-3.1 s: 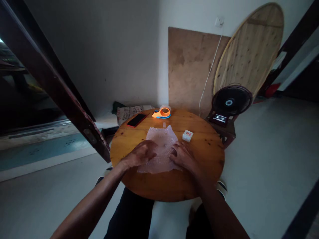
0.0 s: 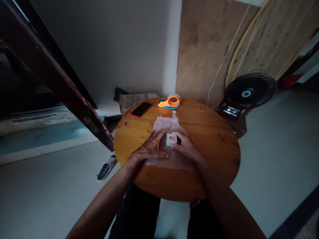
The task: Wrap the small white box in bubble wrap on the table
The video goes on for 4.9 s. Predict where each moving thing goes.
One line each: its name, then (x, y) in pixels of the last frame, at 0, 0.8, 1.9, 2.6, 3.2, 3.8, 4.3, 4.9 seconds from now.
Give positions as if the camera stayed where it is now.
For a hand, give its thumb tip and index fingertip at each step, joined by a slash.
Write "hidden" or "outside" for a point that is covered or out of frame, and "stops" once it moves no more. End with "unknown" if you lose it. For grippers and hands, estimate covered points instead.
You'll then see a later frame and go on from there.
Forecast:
bubble wrap sheet: (168, 144) (168, 144) (171, 144) (171, 135) (170, 135) (172, 138) (171, 137) (170, 137)
left hand: (168, 157)/(167, 130) (168, 158)/(167, 130) (162, 162)/(167, 160) (169, 136)/(167, 136) (172, 136)/(166, 137) (172, 137)/(166, 139) (173, 138)/(167, 138) (163, 139)/(164, 133)
right hand: (173, 145)/(171, 134) (172, 145)/(170, 138) (179, 138)/(174, 132) (177, 139)/(176, 137) (178, 137)/(178, 139) (180, 138)/(180, 139) (179, 139)/(175, 136) (172, 143)/(170, 143)

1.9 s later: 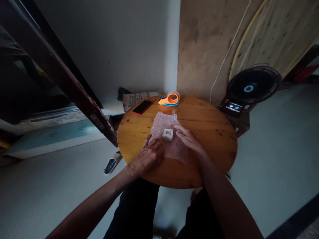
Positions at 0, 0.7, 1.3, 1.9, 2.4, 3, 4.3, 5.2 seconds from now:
bubble wrap sheet: (168, 137) (168, 129) (167, 129) (169, 131) (167, 131) (167, 131) (176, 130) (173, 129)
left hand: (160, 154)/(165, 153) (166, 130)/(165, 131) (169, 130)/(165, 132) (169, 131)/(164, 133) (171, 132)/(165, 132) (162, 134)/(163, 128) (168, 132)/(166, 132) (171, 136)/(172, 134)
right hand: (176, 132)/(172, 127) (174, 133)/(173, 131) (175, 131)/(175, 133) (177, 132)/(178, 134) (177, 133)/(173, 130) (169, 136)/(168, 137) (169, 136)/(168, 136) (179, 135)/(173, 129)

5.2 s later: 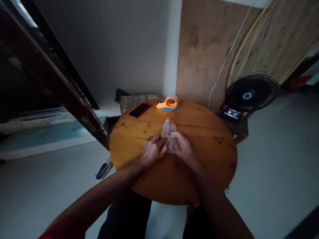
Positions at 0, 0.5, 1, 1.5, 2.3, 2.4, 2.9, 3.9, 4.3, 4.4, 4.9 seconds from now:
left hand: (167, 143)/(168, 141) (167, 144)/(168, 141) (169, 144)/(169, 141) (166, 146)/(171, 142) (166, 144)/(170, 142) (165, 144)/(169, 142) (167, 145)/(171, 141) (166, 144)/(170, 137) (166, 145)/(171, 134) (167, 145)/(172, 133) (167, 144)/(173, 129)
right hand: (176, 143)/(170, 136) (183, 145)/(189, 134) (177, 141)/(179, 134) (171, 141)/(171, 133) (175, 144)/(172, 132) (178, 140)/(173, 133) (177, 132)/(173, 134) (177, 130)/(177, 126) (174, 129)/(172, 127) (174, 129)/(172, 127) (173, 127)/(166, 127)

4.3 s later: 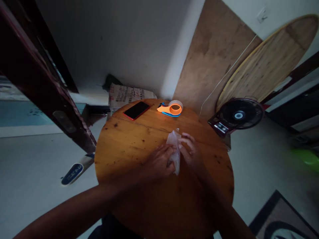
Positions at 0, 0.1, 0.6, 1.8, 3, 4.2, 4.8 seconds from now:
bubble wrap sheet: (174, 150) (174, 150) (175, 150) (175, 150) (176, 148) (175, 167) (174, 167)
left hand: (171, 163)/(177, 151) (172, 164)/(177, 148) (172, 162)/(180, 145) (172, 164)/(176, 157) (172, 162)/(178, 153) (169, 161)/(173, 160) (163, 173)/(173, 165)
right hand: (181, 145)/(179, 142) (182, 145)/(179, 142) (181, 143)/(172, 141) (180, 144)/(178, 143) (178, 149)/(182, 148) (178, 172)/(175, 167) (177, 174)/(173, 170)

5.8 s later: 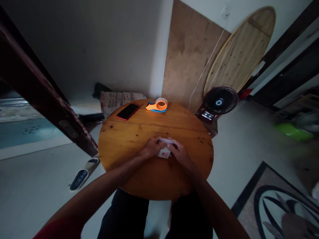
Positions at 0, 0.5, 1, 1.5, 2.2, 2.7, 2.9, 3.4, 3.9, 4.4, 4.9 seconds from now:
small white box: (164, 151) (165, 149) (165, 147) (163, 147) (162, 145) (162, 145) stops
right hand: (169, 145)/(166, 142) (169, 142)/(166, 141) (166, 147)/(164, 142) (167, 144)/(163, 140) (166, 146)/(164, 138) (165, 146)/(164, 141) (165, 145)/(164, 141) (166, 145)/(166, 139) (166, 145)/(166, 139) (168, 145)/(168, 137) (166, 147)/(168, 136)

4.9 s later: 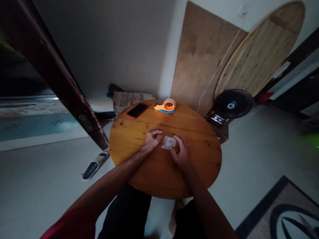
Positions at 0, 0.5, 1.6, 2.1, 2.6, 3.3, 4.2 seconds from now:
left hand: (161, 134)/(163, 134) (167, 140)/(168, 138) (168, 142)/(171, 141) stops
right hand: (171, 147)/(173, 136) (176, 143)/(179, 135) (172, 147)/(170, 140) stops

